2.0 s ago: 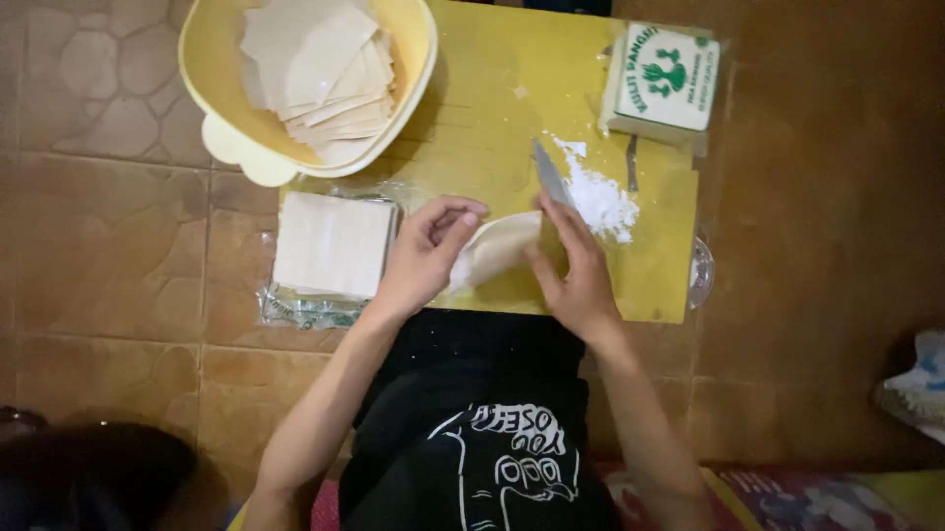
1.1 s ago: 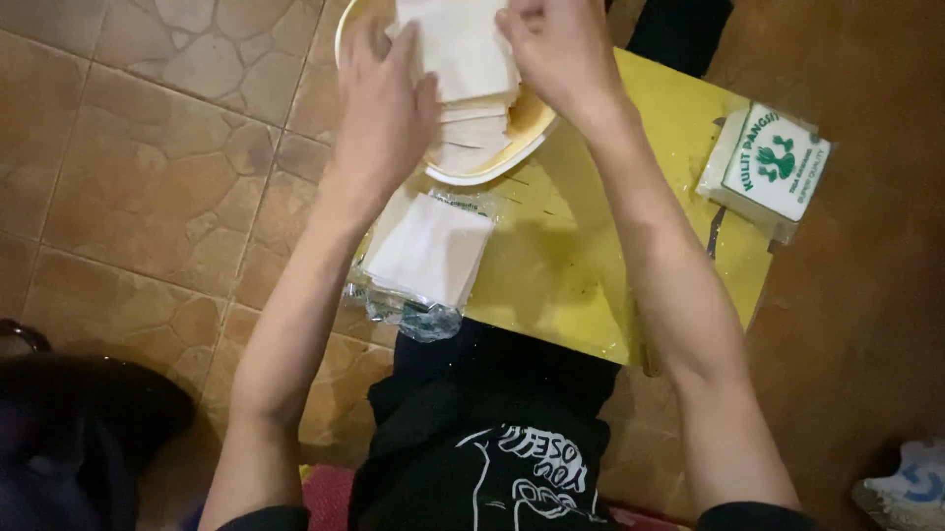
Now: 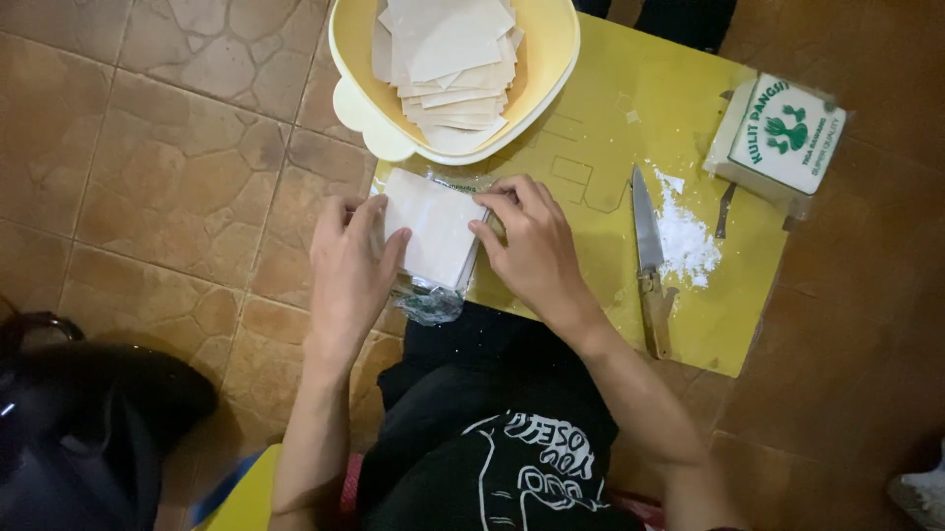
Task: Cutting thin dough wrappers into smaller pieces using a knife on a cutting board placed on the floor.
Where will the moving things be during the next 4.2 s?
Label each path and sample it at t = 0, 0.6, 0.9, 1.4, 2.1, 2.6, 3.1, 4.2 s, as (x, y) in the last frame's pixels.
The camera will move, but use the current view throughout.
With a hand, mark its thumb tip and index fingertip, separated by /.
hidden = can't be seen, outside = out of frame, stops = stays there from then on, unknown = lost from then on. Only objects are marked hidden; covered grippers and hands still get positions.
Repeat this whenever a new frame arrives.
square dough wrapper: (430, 227) (419, 240) (441, 237) (601, 240) (587, 239) (568, 240) (580, 236) (582, 232)
kitchen knife with wooden handle: (648, 258) (648, 258) (648, 258) (648, 258) (670, 254) (670, 266) (626, 254) (602, 263)
left hand: (403, 233)/(382, 199) (403, 235)/(353, 154) (407, 237)/(358, 168) (562, 260)/(567, 263) (571, 310)/(581, 274) (571, 291)/(575, 265) (588, 314)/(588, 276) (571, 301)/(564, 262)
right hand: (472, 225)/(477, 204) (442, 234)/(449, 226) (500, 219)/(510, 183) (653, 259)/(648, 252) (668, 309)/(682, 274) (671, 312)/(688, 279) (635, 300)/(629, 267) (617, 304)/(606, 277)

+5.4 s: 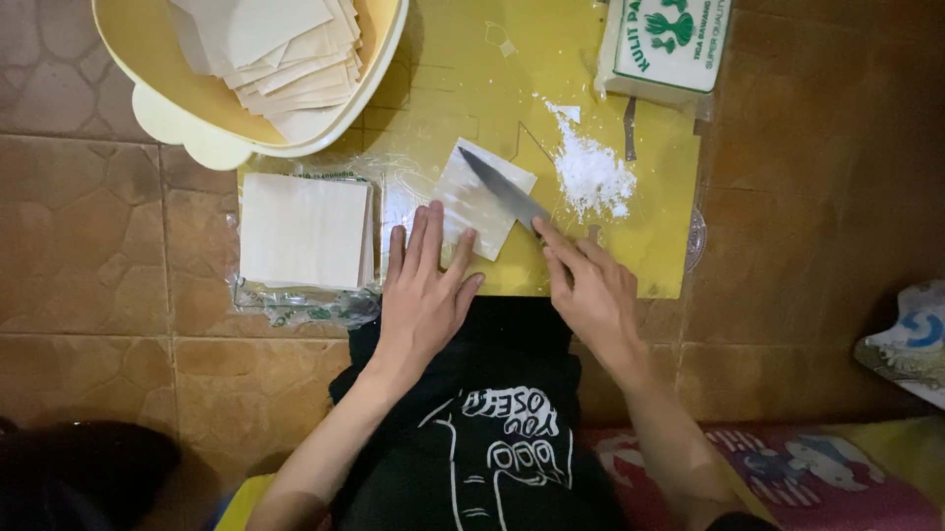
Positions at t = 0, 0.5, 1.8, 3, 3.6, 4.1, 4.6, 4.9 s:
kitchen knife with wooden handle: (527, 211) (516, 229) (524, 216) (542, 209) (527, 231) (528, 218) (535, 215) (537, 214)
right hand: (549, 250)/(533, 222) (540, 270)/(523, 241) (543, 255)/(525, 227) (557, 245)/(540, 214) (544, 271)/(529, 242) (548, 260)/(536, 233) (551, 253)/(537, 227) (554, 253)/(537, 226)

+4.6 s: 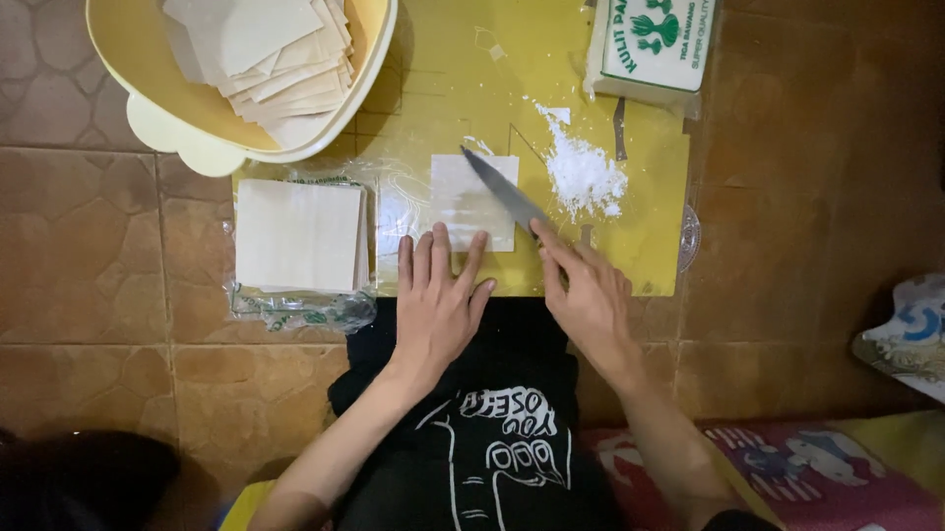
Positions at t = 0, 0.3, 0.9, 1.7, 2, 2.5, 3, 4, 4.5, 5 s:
kitchen knife with wooden handle: (527, 215) (529, 215) (535, 228) (549, 214) (510, 241) (508, 232) (524, 215) (530, 214) (510, 227) (511, 216)
left hand: (495, 279)/(482, 234) (496, 280)/(484, 235) (498, 277)/(485, 237) (496, 279)/(485, 237) (483, 280)/(473, 240) (486, 280)/(478, 237) (485, 281)/(478, 237) (484, 281)/(478, 238) (471, 278)/(468, 236) (472, 277)/(467, 236)
right hand: (544, 253)/(530, 227) (546, 253)/(530, 226) (560, 267)/(545, 242) (568, 252)/(553, 225) (539, 280)/(518, 257) (538, 272)/(517, 248) (549, 254)/(534, 231) (560, 251)/(541, 225) (530, 261)/(521, 250) (538, 254)/(519, 232)

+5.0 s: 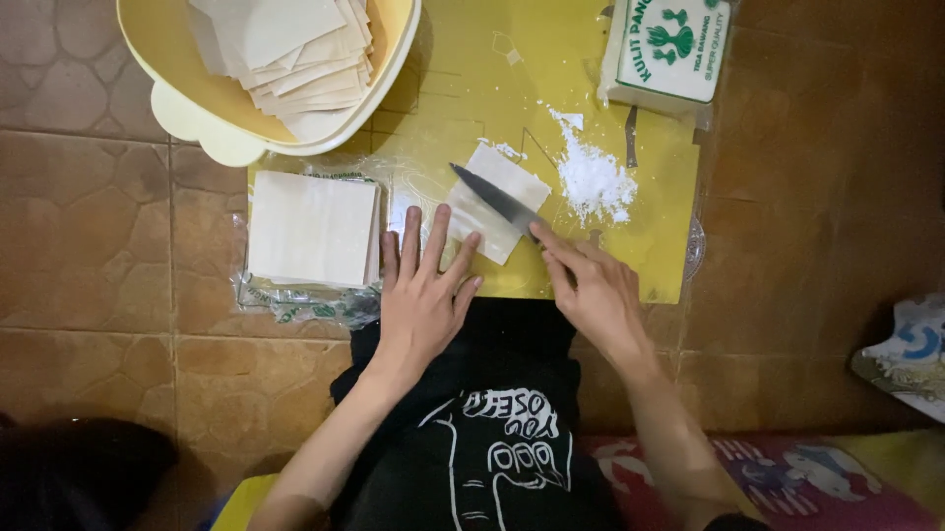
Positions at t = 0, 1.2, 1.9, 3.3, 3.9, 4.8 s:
square dough wrapper: (495, 202) (491, 212) (456, 207) (465, 202) stops
kitchen knife with wooden handle: (523, 218) (579, 217) (523, 240) (531, 228) (529, 232) (528, 222)
left hand: (482, 277)/(478, 237) (469, 259)/(468, 225) (486, 282)/(478, 242) (487, 278)/(486, 240) (486, 276)/(486, 241) (481, 273)/(483, 242)
right hand: (549, 256)/(530, 234) (596, 263)/(584, 226) (546, 281)/(530, 257) (549, 274)/(535, 241) (543, 272)/(530, 247) (547, 263)/(533, 238)

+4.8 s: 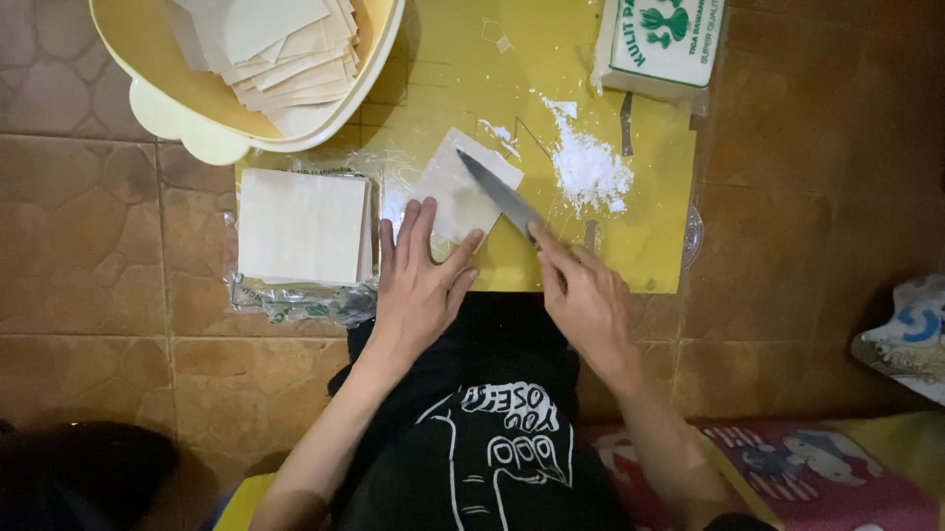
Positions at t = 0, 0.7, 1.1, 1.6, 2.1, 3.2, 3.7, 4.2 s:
square dough wrapper: (462, 192) (462, 192) (461, 193) (462, 195) (464, 194) (463, 195) (458, 200) (448, 207)
kitchen knife with wooden handle: (523, 215) (506, 210) (507, 208) (510, 203) (489, 226) (510, 199) (535, 199) (539, 185)
right hand: (543, 257)/(529, 231) (528, 249)/(513, 228) (527, 246)/(511, 220) (528, 244)/(512, 216) (514, 263)/(495, 233) (530, 238)/(517, 211) (555, 244)/(541, 212) (550, 239)/(545, 206)

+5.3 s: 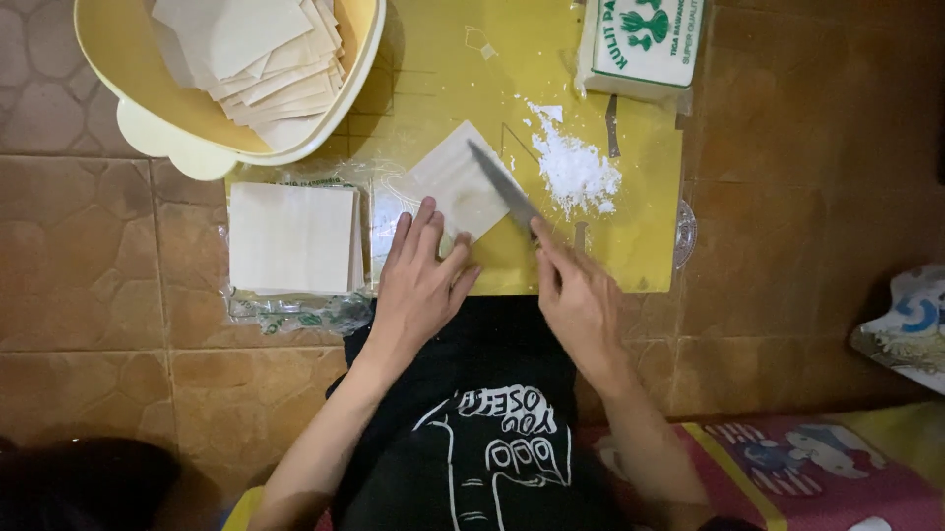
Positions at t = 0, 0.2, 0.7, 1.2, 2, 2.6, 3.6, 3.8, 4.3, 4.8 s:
kitchen knife with wooden handle: (524, 212) (516, 217) (525, 211) (523, 214) (525, 210) (533, 213) (548, 215) (505, 249) (555, 209) (573, 208)
left hand: (480, 265)/(467, 237) (482, 263)/(467, 239) (481, 264)/(466, 239) (480, 264)/(467, 240) (479, 266)/(466, 240) (482, 270)/(474, 238) (480, 276)/(477, 235) (468, 266)/(459, 237) (470, 264)/(457, 239) (482, 210)/(470, 196)
right hand: (542, 257)/(532, 226) (534, 258)/(521, 228) (541, 255)/(531, 225) (537, 250)/(525, 220) (542, 251)/(530, 220) (549, 261)/(536, 227) (567, 263)/(558, 232) (522, 291)/(511, 261) (571, 257)/(561, 225) (584, 257)/(576, 219)

